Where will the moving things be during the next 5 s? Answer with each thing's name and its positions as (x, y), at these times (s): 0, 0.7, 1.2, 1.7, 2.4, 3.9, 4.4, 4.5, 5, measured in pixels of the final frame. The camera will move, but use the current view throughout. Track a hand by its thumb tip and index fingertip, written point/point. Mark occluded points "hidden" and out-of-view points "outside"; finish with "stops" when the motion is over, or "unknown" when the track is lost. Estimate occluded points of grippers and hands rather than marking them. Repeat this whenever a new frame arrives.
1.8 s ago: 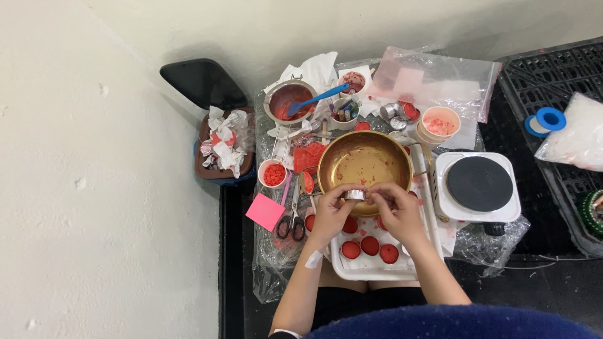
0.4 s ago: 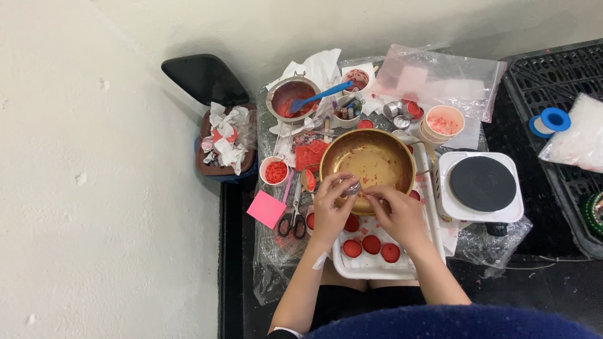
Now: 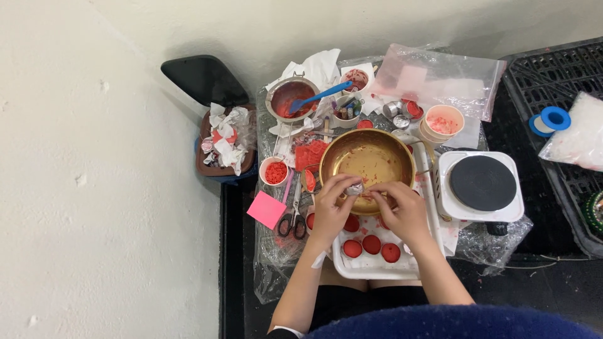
left hand: (355, 193)/(358, 178) (355, 193)/(368, 180) (360, 195)/(372, 184) (357, 189)/(368, 183) (353, 194)/(354, 184) (352, 196)/(347, 188) (350, 199)/(346, 191) stops

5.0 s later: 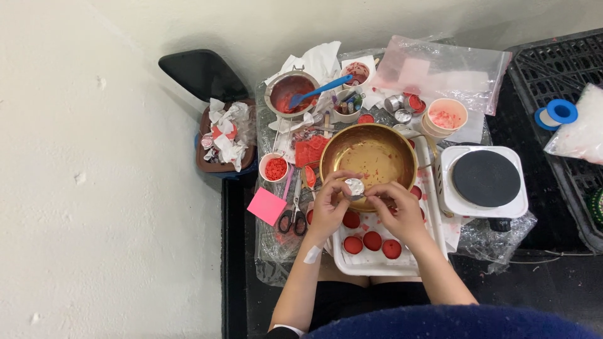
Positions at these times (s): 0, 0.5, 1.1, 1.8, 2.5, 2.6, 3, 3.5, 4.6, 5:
red tealight in metal cup: (353, 187) (353, 191) (342, 203) (366, 223) (370, 224) stops
red tealight in metal cup: (386, 218) (386, 218) (386, 218) (386, 218) (386, 218) (386, 216) (395, 213) (364, 187) (370, 187) (370, 186)
thin pink-handled craft knife: (364, 196) (366, 192) (381, 185) (386, 202) (395, 201) (397, 201) (402, 201) (391, 179) (380, 183) (381, 182)
left hand: (352, 193)/(349, 193) (354, 193)/(348, 191) (343, 207)/(339, 197) (363, 218)/(359, 210) (348, 229)/(352, 212) (350, 229)/(354, 212) (372, 225)/(369, 198) (364, 189)/(368, 178) (371, 190)/(372, 172) (373, 188)/(371, 170)
right hand: (371, 199)/(368, 193) (374, 196)/(371, 191) (386, 190)/(384, 183) (389, 204)/(394, 202) (393, 219)/(399, 207) (390, 215)/(398, 204) (406, 206)/(413, 199) (396, 186)/(395, 178) (383, 190)/(381, 185) (384, 188)/(382, 184)

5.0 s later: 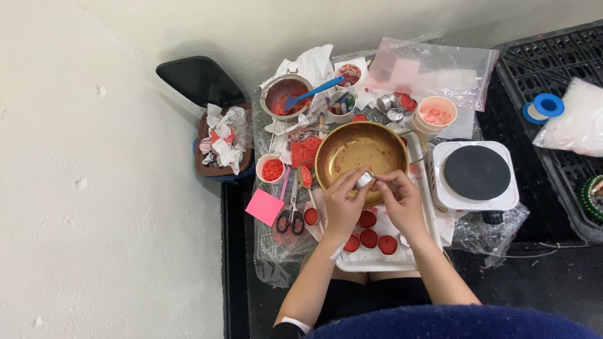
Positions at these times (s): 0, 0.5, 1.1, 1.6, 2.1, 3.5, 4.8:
red tealight in metal cup: (365, 180) (361, 178) (363, 180) (364, 180) (363, 180) (357, 187) (359, 192)
left hand: (368, 183)/(365, 166) (364, 181)/(361, 165) (368, 186)/(365, 166) (372, 191)/(360, 167) (368, 193)/(362, 165) (360, 190)/(363, 184) (361, 197)/(365, 187)

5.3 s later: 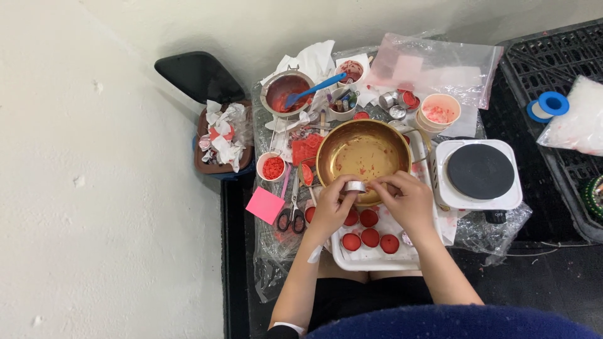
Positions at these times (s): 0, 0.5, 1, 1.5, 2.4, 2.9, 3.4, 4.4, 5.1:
red tealight in metal cup: (355, 187) (351, 187) (351, 190) (353, 188) (353, 194) (352, 189) (355, 189) (379, 222) (392, 231)
thin pink-handled craft knife: (370, 183) (366, 189) (364, 180) (366, 180) (367, 189) (365, 196) (365, 195) (388, 174) (408, 210)
left hand: (355, 191)/(357, 181) (351, 190)/(356, 181) (355, 194)/(358, 183) (352, 191)/(352, 173) (355, 196)/(341, 171) (347, 187)/(354, 175) (350, 186)/(357, 173) (378, 219)/(380, 205) (369, 213)/(370, 200)
right hand: (373, 186)/(377, 180) (373, 193)/(370, 186) (369, 185)/(367, 176) (371, 188)/(368, 177) (371, 196)/(368, 184) (369, 201)/(370, 194) (372, 196)/(369, 191) (394, 179)/(394, 171) (406, 216)/(410, 210)

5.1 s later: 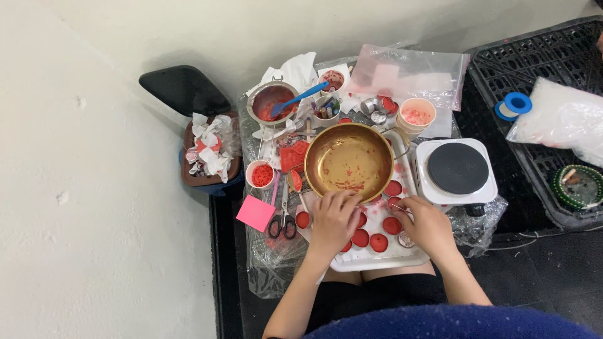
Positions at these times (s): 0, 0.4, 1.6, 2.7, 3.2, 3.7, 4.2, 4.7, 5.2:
red tealight in metal cup: (395, 203) (399, 203) (395, 189) (345, 183) (347, 183) (346, 187) (345, 190) (339, 188) (335, 181)
thin pink-handled craft knife: (397, 207) hidden (410, 223) (354, 190) (354, 191) (355, 192) (353, 191) (355, 186) (356, 183)
left hand: (360, 212)/(360, 199) (356, 215)/(353, 205) (392, 216)/(383, 193) (352, 189)/(348, 166) (348, 190)/(348, 167) (352, 192)/(350, 175) (349, 194)/(348, 183) (348, 196)/(345, 179) (326, 178)/(340, 172)
right hand: (396, 214)/(399, 207) (398, 211)/(399, 199) (414, 189)/(403, 177) (358, 194)/(354, 186) (362, 193)/(357, 186) (362, 195)/(357, 188) (359, 194)/(355, 188) (363, 189)/(360, 182) (364, 191)/(361, 184)

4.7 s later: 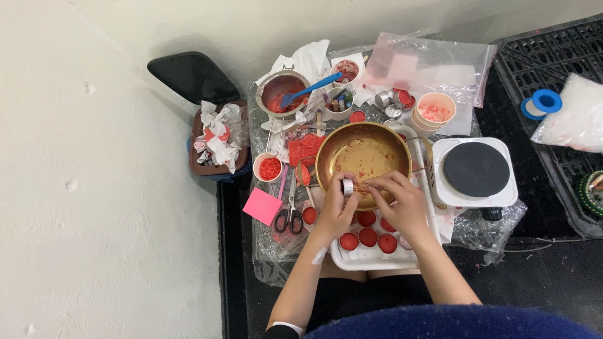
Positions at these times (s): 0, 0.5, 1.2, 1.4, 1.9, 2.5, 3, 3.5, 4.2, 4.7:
red tealight in metal cup: (347, 186) (343, 179) (351, 189) (352, 190) (349, 191) (351, 183) (356, 179) (357, 182) stops
left hand: (356, 195)/(353, 178) (333, 176)/(348, 170) (337, 174)/(360, 182) (338, 177)/(360, 184) (333, 179)/(358, 187) (343, 177)/(359, 173) (355, 184)/(361, 167) (360, 192)/(358, 170) stops

